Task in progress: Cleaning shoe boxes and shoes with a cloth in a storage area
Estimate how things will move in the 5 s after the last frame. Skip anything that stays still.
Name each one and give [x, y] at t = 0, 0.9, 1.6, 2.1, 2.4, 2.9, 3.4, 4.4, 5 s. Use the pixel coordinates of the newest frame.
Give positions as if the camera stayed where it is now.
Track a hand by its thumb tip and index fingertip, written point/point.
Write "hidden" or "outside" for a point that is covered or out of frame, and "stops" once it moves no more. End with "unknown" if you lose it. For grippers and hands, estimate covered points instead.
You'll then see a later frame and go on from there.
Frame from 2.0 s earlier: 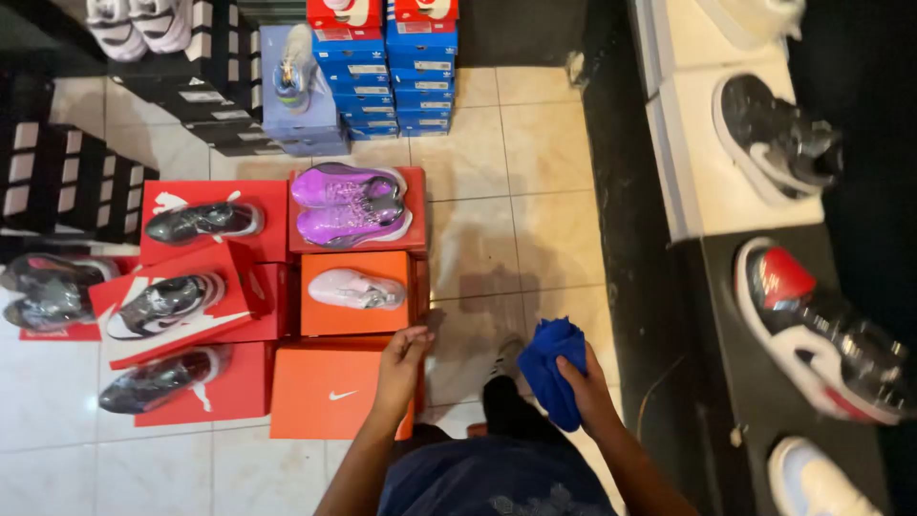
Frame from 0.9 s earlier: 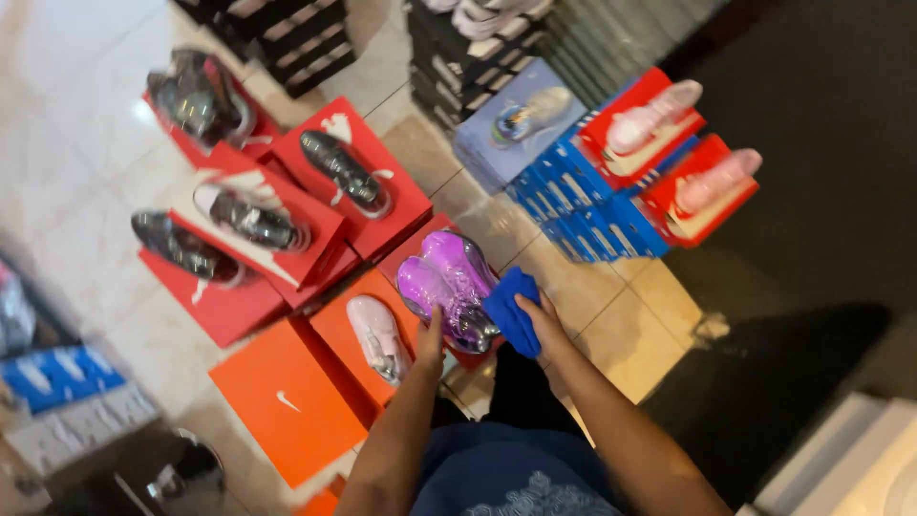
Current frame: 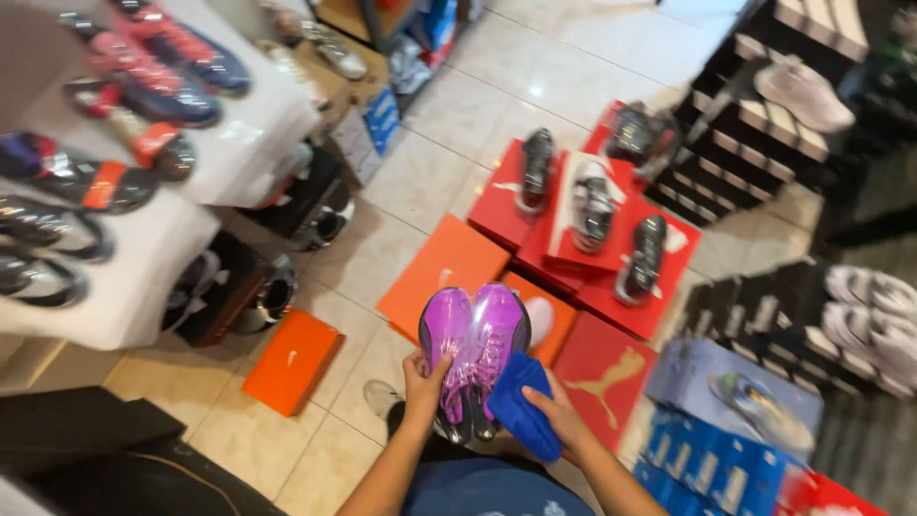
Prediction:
blue cloth: [521, 406] [174, 242] [121, 172] [184, 218] [234, 309] [392, 320] [431, 280] [417, 281] [439, 278]
pair of purple sneakers: [474, 351] [82, 230] [41, 157] [44, 160] [44, 160] [44, 160] hidden hidden hidden
left hand: [446, 357]/[425, 352] [91, 247]/[88, 267] [51, 181]/[44, 199] [95, 237]/[82, 229] [185, 302]/[187, 292] [308, 275]/[313, 265] [396, 226]/[401, 226] [460, 227]/[468, 224] [460, 228]/[463, 225]
right hand: [525, 388]/[524, 376] [150, 234]/[164, 219] [94, 160]/[116, 151] [179, 208]/[191, 186] [229, 301]/[248, 279] [397, 306]/[417, 302] [435, 277]/[467, 292] [393, 280]/[420, 281] [417, 266]/[443, 271]

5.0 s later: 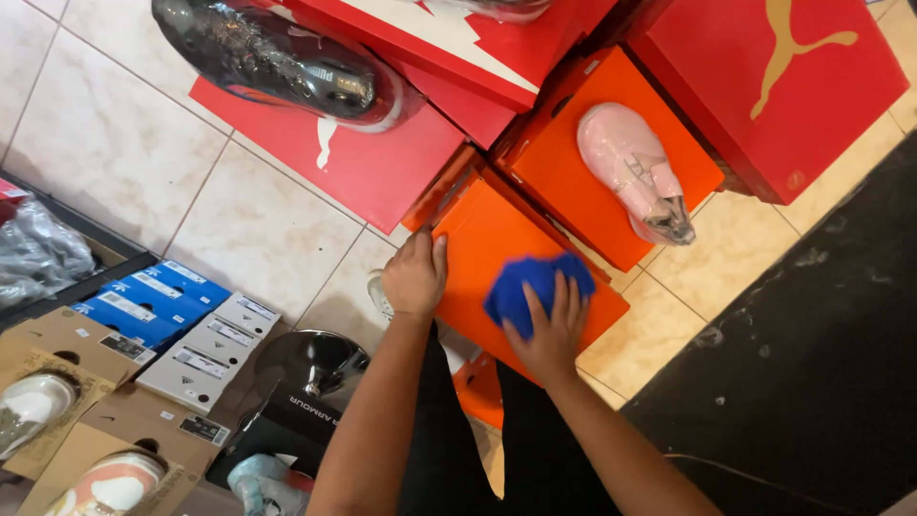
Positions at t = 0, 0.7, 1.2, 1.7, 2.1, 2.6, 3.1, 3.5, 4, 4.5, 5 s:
blue cloth: [533, 291] [514, 252] [574, 295] [586, 325] [575, 360] [538, 404] [487, 267] [460, 207] [441, 212] [386, 306] [404, 295]
orange Nike shoe box: [504, 272] [498, 299] [497, 294] [499, 302] [507, 295] [508, 286] [493, 274] [503, 286] [499, 285] [493, 294] [488, 284]
left hand: [443, 240]/[429, 227] [433, 247]/[417, 242] [429, 241]/[412, 240] [432, 244]/[414, 241] [433, 237]/[416, 235] [430, 229]/[415, 235] [514, 326]/[507, 287] [486, 220]/[444, 189] [454, 217]/[431, 215] [389, 310]/[369, 301] [389, 285]/[406, 295]
right hand: [504, 320]/[524, 283] [515, 250]/[526, 232] [569, 283]/[568, 272] [580, 317]/[585, 305] [612, 344]/[583, 363] [549, 373]/[526, 362] [522, 323]/[553, 283] [510, 344]/[554, 291] [502, 347]/[544, 293] [503, 352]/[542, 297] [503, 345]/[548, 288]

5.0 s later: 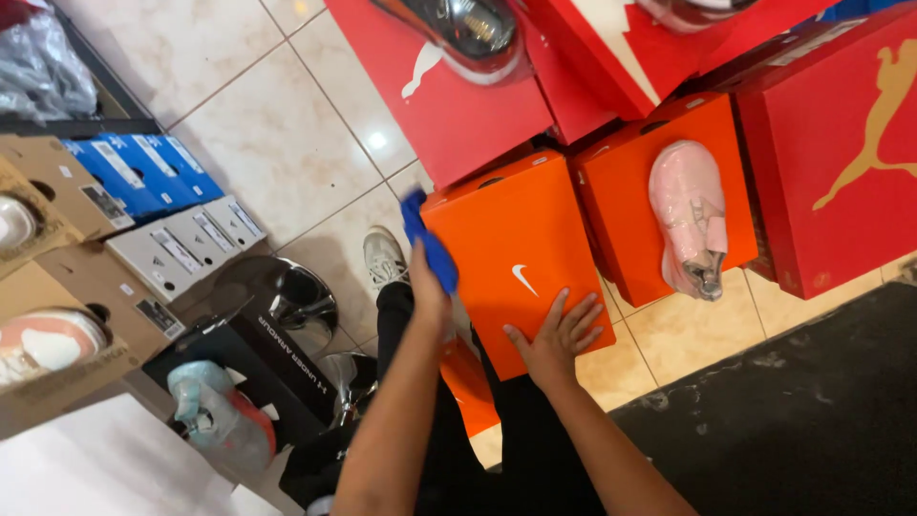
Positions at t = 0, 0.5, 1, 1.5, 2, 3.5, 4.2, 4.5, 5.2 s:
blue cloth: [430, 247] [486, 374] [610, 222] [621, 209] [692, 226] [656, 352] [459, 225] [462, 216] [462, 410]
orange Nike shoe box: [519, 265] [517, 271] [571, 271] [594, 261] [583, 267] [638, 260] [545, 261] [553, 245] [528, 429]
left hand: [420, 232]/[432, 248] [473, 357]/[481, 367] [619, 236]/[584, 187] [625, 209]/[599, 168] [733, 266]/[721, 211] [675, 382]/[687, 361] [488, 218]/[469, 205] [516, 203]/[501, 136] [497, 393]/[504, 362]
right hand: [505, 329]/[566, 291] [506, 332]/[567, 287] [651, 391]/[667, 302] [726, 385]/[720, 292] [741, 364]/[735, 277] [710, 385]/[696, 320] [497, 325]/[524, 287] [559, 320]/[574, 339] [541, 481]/[536, 468]

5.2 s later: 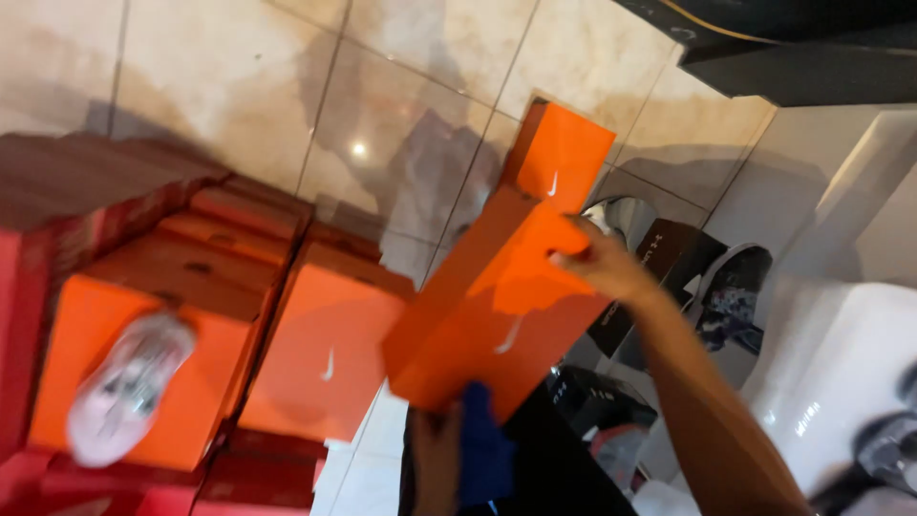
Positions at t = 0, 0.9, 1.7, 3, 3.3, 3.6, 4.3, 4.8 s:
blue cloth: [483, 447] [546, 284] [542, 290] [308, 369] [289, 412] [305, 376] [285, 346] [299, 333]
orange Nike shoe box: [494, 308] [554, 182] [547, 189] [522, 212] stops
orange Nike shoe box: [327, 351] [327, 351] [327, 351] [329, 387] [323, 385] [308, 397] [319, 374] [347, 356]
left hand: [458, 404]/[435, 383] [526, 254]/[530, 266] [525, 258]/[524, 273] [289, 438]/[281, 434] [286, 444]/[277, 434] [267, 463]/[274, 430] [294, 420]/[298, 415] [308, 402]/[320, 397]
right hand: [552, 257]/[559, 214] [580, 148]/[591, 121] [574, 160]/[581, 128] [325, 413]/[291, 405] [321, 441]/[295, 447] [336, 417]/[306, 406] [309, 372]/[272, 367] [274, 353]/[294, 335]

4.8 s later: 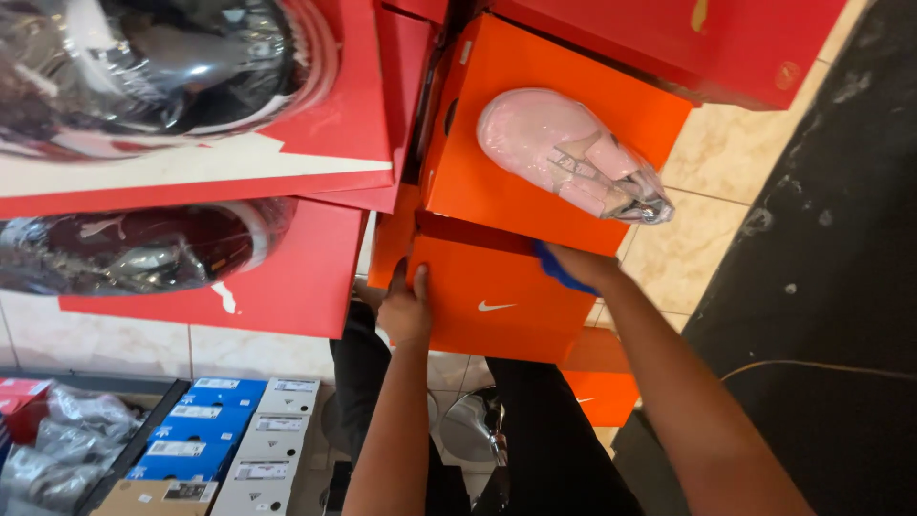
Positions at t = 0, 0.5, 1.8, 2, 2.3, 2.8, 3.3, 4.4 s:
blue cloth: [562, 269] [521, 260] [596, 276] [504, 294] [588, 304] [572, 349] [454, 353] [544, 276]
orange Nike shoe box: [499, 298] [492, 302] [474, 300] [473, 294] [466, 292] [477, 292] [506, 288] [504, 321]
left hand: [423, 263]/[401, 259] [419, 263]/[398, 260] [403, 266]/[387, 265] [409, 263]/[392, 268] [409, 260]/[389, 272] [422, 260]/[405, 270] [450, 260]/[415, 266] [448, 286]/[418, 279]
right hand: [525, 240]/[532, 249] [492, 234]/[529, 230] [514, 294]/[536, 266] [471, 324]/[476, 295] [570, 302]/[598, 280] [583, 322]/[568, 320] [472, 331]/[477, 318] [532, 263]/[542, 254]

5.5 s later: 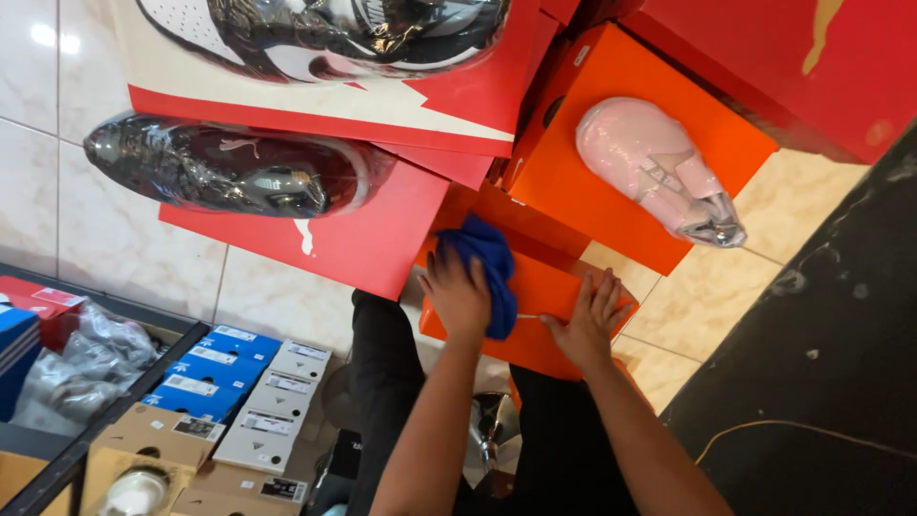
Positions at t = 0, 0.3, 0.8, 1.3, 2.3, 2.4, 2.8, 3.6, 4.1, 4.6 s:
blue cloth: [484, 269] [486, 245] [487, 229] [463, 334] [514, 300] [518, 258] [499, 250] [499, 236] [490, 237] [498, 250]
orange Nike shoe box: [524, 308] [540, 303] [539, 295] [524, 290] [487, 294] [495, 291] [513, 299] [510, 283] [511, 283] [484, 290]
left hand: [479, 259]/[462, 242] [469, 223]/[470, 214] [483, 214]/[480, 206] [458, 306]/[448, 289] [483, 263]/[462, 237] [491, 250]/[472, 224] [558, 256]/[504, 232] [603, 274]/[567, 237] [570, 245]/[530, 216] [513, 254]/[486, 234]
right hand: [542, 318]/[590, 273] [555, 314]/[609, 271] [553, 306]/[612, 268] [545, 304]/[607, 262] [612, 419]/[603, 316] [639, 384]/[617, 301] [685, 376]/[647, 290] [691, 345]/[660, 253] [687, 339]/[659, 251] [634, 396]/[610, 304]

